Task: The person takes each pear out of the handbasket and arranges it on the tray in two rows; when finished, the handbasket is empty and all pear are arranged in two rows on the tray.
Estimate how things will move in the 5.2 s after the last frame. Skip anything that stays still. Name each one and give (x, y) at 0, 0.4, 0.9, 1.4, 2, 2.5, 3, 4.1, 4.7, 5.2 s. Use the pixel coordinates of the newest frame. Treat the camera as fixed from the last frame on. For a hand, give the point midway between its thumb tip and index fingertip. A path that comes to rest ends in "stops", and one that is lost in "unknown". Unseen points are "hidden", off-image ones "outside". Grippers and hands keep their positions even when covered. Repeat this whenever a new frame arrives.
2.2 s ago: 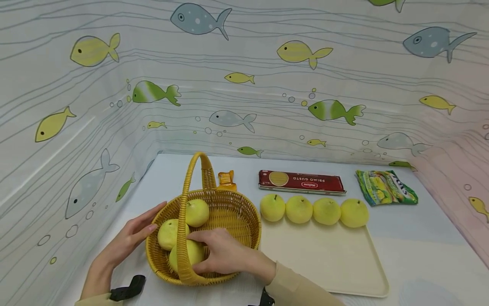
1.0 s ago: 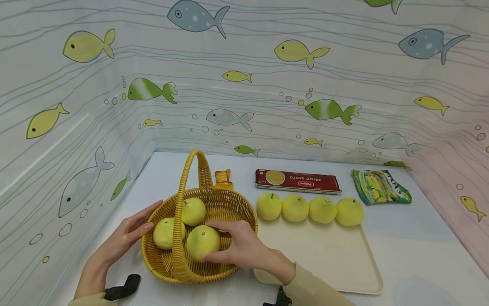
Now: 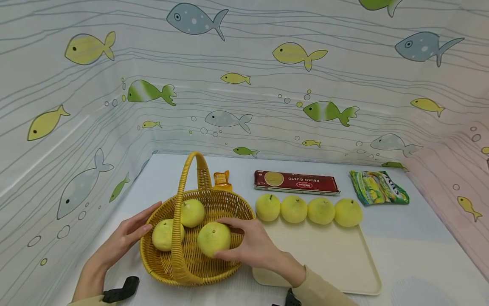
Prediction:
yellow-green pear: (214, 240) (223, 233) (238, 226) (251, 221) (269, 220) (271, 230) stops
right hand: (209, 241) (219, 234) (234, 227) (248, 221) (267, 221) (269, 232) (268, 235) (269, 237) (273, 233) (275, 227)

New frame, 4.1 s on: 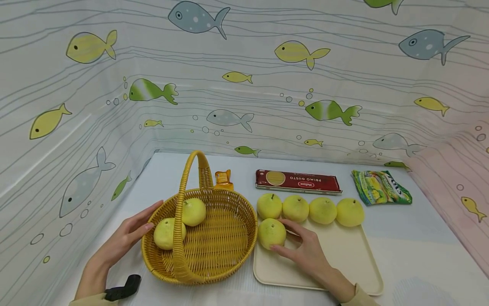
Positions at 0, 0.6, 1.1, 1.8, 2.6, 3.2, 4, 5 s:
left hand: (151, 215) (151, 214) (152, 215) (152, 215) (152, 215) (152, 215) (152, 214) (161, 208)
right hand: (271, 236) (274, 233) (276, 227) (253, 215) (216, 214) (195, 213) (187, 210) (187, 214)

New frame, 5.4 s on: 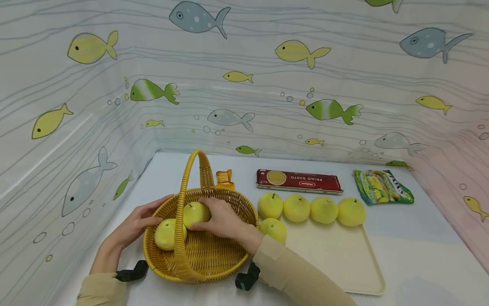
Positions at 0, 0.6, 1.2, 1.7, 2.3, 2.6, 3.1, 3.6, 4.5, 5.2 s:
yellow-green pear: (196, 215) (196, 216) (196, 216) (197, 216) (198, 211) (198, 216) (206, 216) (233, 211) (302, 213) (308, 226)
right hand: (188, 215) (189, 216) (188, 217) (190, 215) (191, 211) (192, 214) (200, 216) (229, 210) (303, 210) (309, 225)

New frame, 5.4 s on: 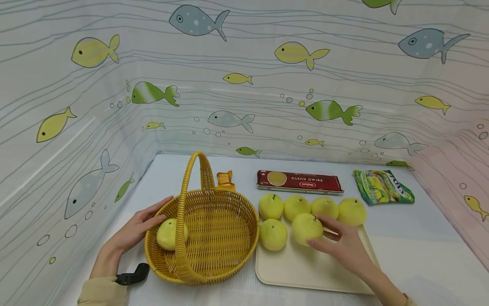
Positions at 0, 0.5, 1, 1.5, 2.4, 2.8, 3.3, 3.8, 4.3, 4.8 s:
right hand: (307, 228) (302, 233) (300, 235) (298, 236) (301, 234) (304, 217) (248, 216) (203, 221) (182, 225) (169, 226)

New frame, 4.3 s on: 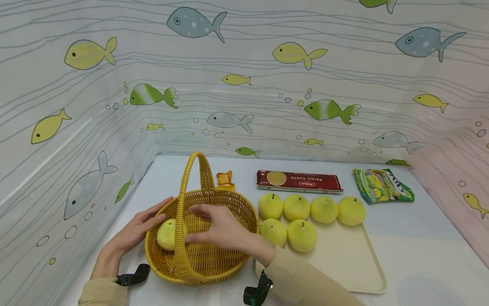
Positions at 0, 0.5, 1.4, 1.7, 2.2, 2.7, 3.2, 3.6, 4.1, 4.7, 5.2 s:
yellow-green pear: (172, 234) (172, 234) (170, 238) (170, 242) (170, 247) (171, 248) (173, 249) (176, 242) (192, 231) (203, 228) (215, 223)
right hand: (182, 225) (169, 227) (169, 243) (168, 247) (169, 251) (170, 252) (171, 251) (173, 243) (184, 231) (196, 229) (209, 224)

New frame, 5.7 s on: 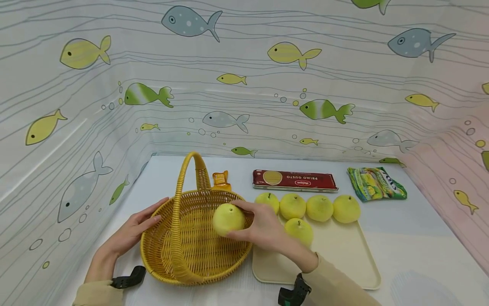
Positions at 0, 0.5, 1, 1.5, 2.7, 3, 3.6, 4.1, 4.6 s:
yellow-green pear: (228, 220) (252, 214) (273, 212) (301, 210) (332, 225) (331, 230) (329, 234) (329, 234) hidden
right hand: (224, 219) (248, 214) (271, 212) (299, 209) (333, 223) (330, 229) (326, 234) (326, 233) unknown

